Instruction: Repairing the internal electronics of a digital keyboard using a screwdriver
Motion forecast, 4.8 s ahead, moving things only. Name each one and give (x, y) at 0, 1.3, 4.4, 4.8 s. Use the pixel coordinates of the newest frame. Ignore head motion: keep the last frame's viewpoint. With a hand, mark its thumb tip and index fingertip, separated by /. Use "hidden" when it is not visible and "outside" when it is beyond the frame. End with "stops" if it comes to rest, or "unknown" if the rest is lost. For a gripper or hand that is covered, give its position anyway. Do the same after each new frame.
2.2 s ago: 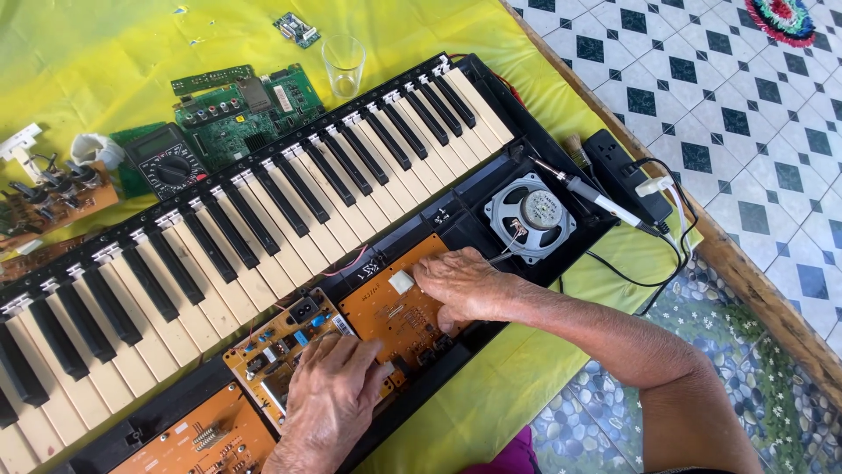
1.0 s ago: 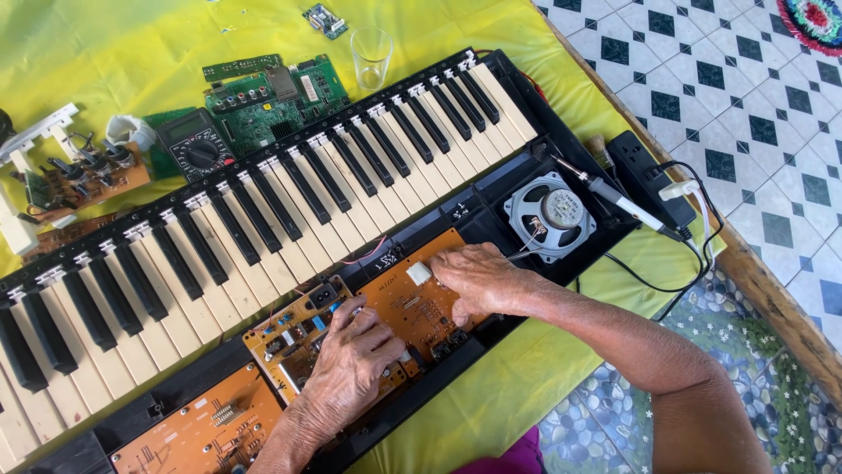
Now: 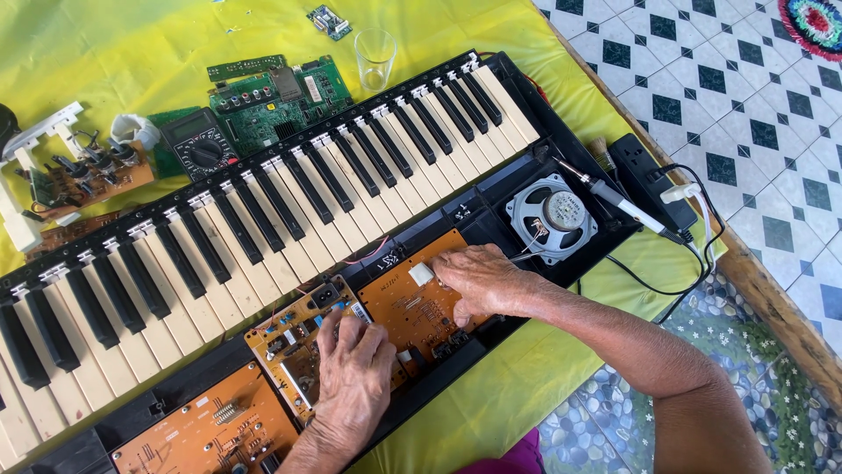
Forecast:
clear-handled screwdriver with brass cap: hidden hidden (445, 354) (465, 349)
left hand: (385, 349)/(387, 350) (438, 381)/(411, 339) unknown
right hand: (462, 322)/(449, 282) (461, 323)/(442, 279) (388, 433)/(379, 430) (402, 426)/(399, 427)

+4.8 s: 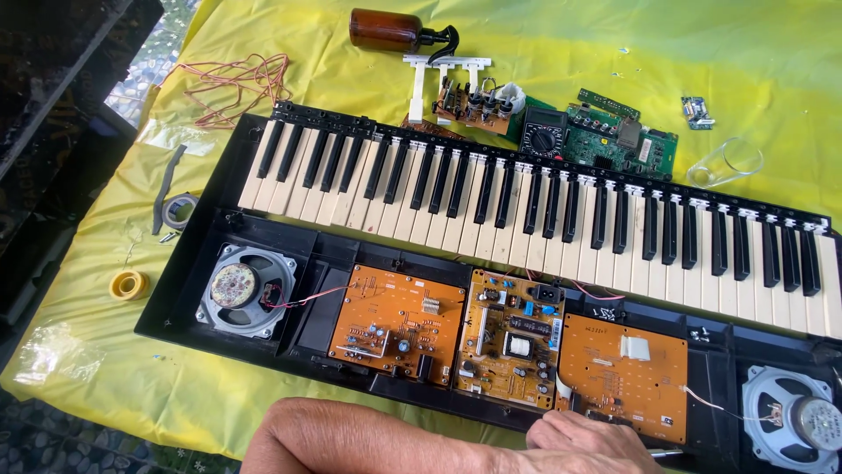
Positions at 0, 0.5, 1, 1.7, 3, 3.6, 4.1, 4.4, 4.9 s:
clear-handled screwdriver with brass cap: (662, 453) (657, 450) (597, 391) (641, 314) (612, 312) (621, 315) (603, 312) (604, 312) (653, 340)
right hand: (546, 448)/(539, 445) (536, 445)/(537, 442) (580, 408)/(592, 389) (639, 317)/(642, 311) (625, 321)/(638, 320) (626, 317)/(635, 319) (608, 313)/(621, 312) (607, 315)/(624, 312) (649, 331)/(657, 334)

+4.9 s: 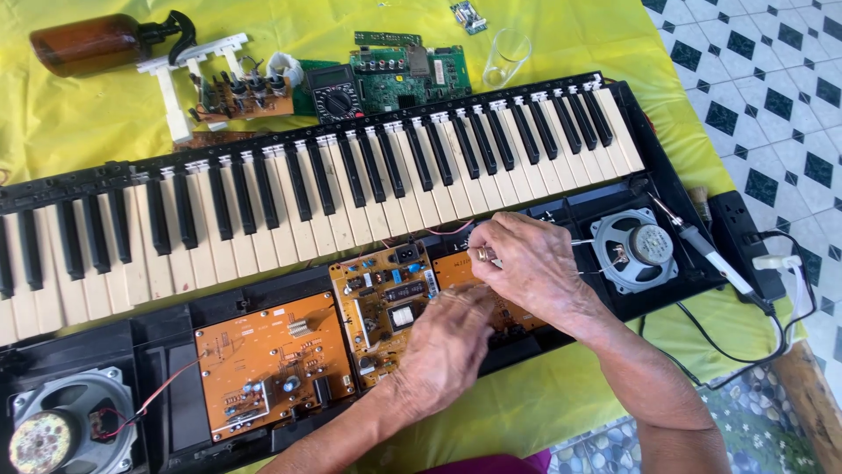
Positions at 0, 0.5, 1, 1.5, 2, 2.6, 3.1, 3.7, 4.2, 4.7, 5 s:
clear-handled screwdriver with brass cap: (487, 257) (523, 337) (573, 328) (430, 320) (399, 316) (413, 344) (361, 329) (362, 326) (365, 326) (373, 328) (378, 331)
tiny metal screw: hidden (466, 345) (532, 360) (517, 346) (504, 334) hidden hidden hidden hidden hidden hidden
left hand: (484, 331)/(489, 296) (508, 331)/(510, 258) (501, 332)/(505, 270) (490, 324)/(492, 326) (489, 338)/(490, 332) (454, 329)/(460, 318) (406, 312)/(420, 310) (403, 314)/(418, 313) (405, 314)/(420, 313) (412, 316)/(425, 314) (417, 316)/(429, 313)
right hand: (481, 251)/(486, 251) (473, 345)/(479, 340) (534, 360)/(535, 350) (494, 331)/(510, 323) (495, 331)/(510, 323) (502, 338)/(507, 335) (472, 358)/(480, 353) (472, 355)/(479, 353) (475, 353)/(471, 350) (464, 340)/(454, 334) (466, 342)/(452, 326)

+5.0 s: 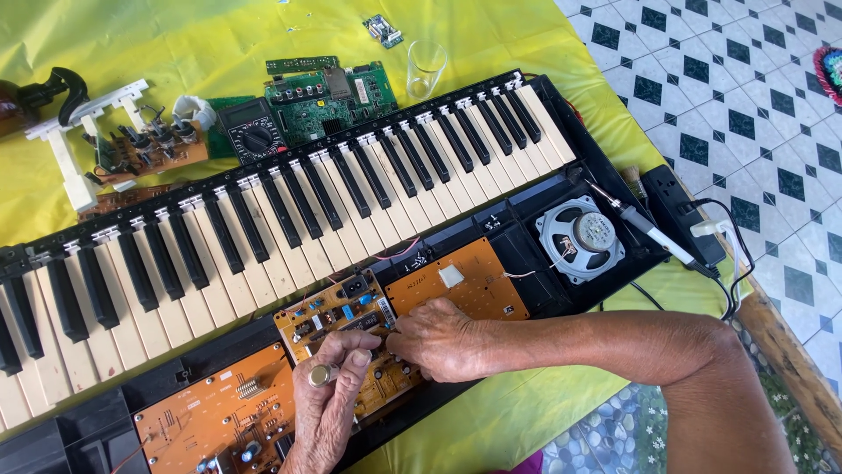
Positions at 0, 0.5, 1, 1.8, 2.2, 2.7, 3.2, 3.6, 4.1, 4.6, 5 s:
clear-handled screwdriver with brass cap: (325, 375) (457, 423) (495, 388) (464, 387) (465, 386) hidden hidden hidden hidden hidden hidden
left hand: (363, 353)/(377, 345) (457, 388)/(467, 382) (406, 407)/(421, 378) (442, 415)/(431, 381) (432, 418)/(427, 379) stops
right hand: (425, 363)/(409, 350) (446, 419)/(419, 411) (473, 410)/(477, 389) (454, 410)/(446, 390) (453, 408)/(445, 388) (447, 401)/(447, 381) (452, 393)/(455, 381) (459, 392)/(456, 375) (457, 404)/(446, 390) (456, 396)/(441, 382) (447, 395)/(437, 378)

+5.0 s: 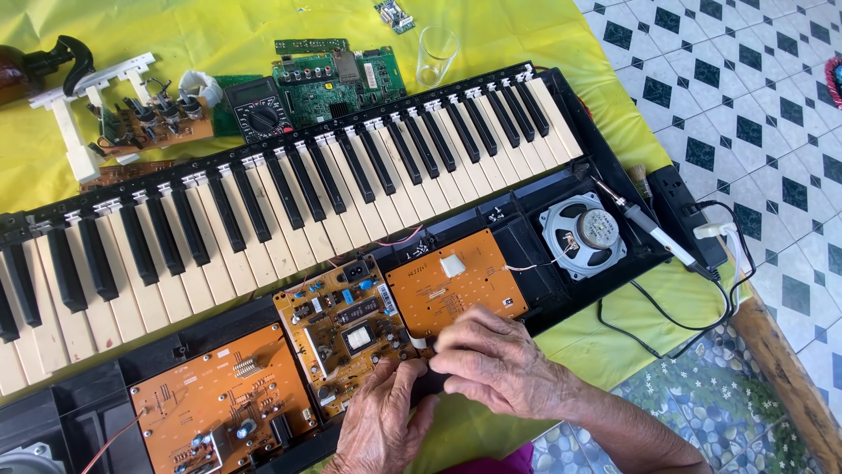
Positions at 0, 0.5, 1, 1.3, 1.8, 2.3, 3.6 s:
clear-handled screwdriver with brass cap: hidden hidden (455, 365) (461, 363) (463, 369) (464, 375) (483, 379)
left hand: (426, 402)/(425, 369) (425, 402)/(425, 369) (426, 403)/(423, 369) (435, 396)/(424, 367) (453, 374)/(447, 361) (459, 387)/(451, 369) (458, 381)/(466, 379)
right hand: (446, 382)/(436, 365) (450, 383)/(432, 367) (437, 389)/(448, 365) (433, 380)/(447, 353) (439, 380)/(423, 352) (446, 391)/(461, 364) (467, 400)/(458, 379)

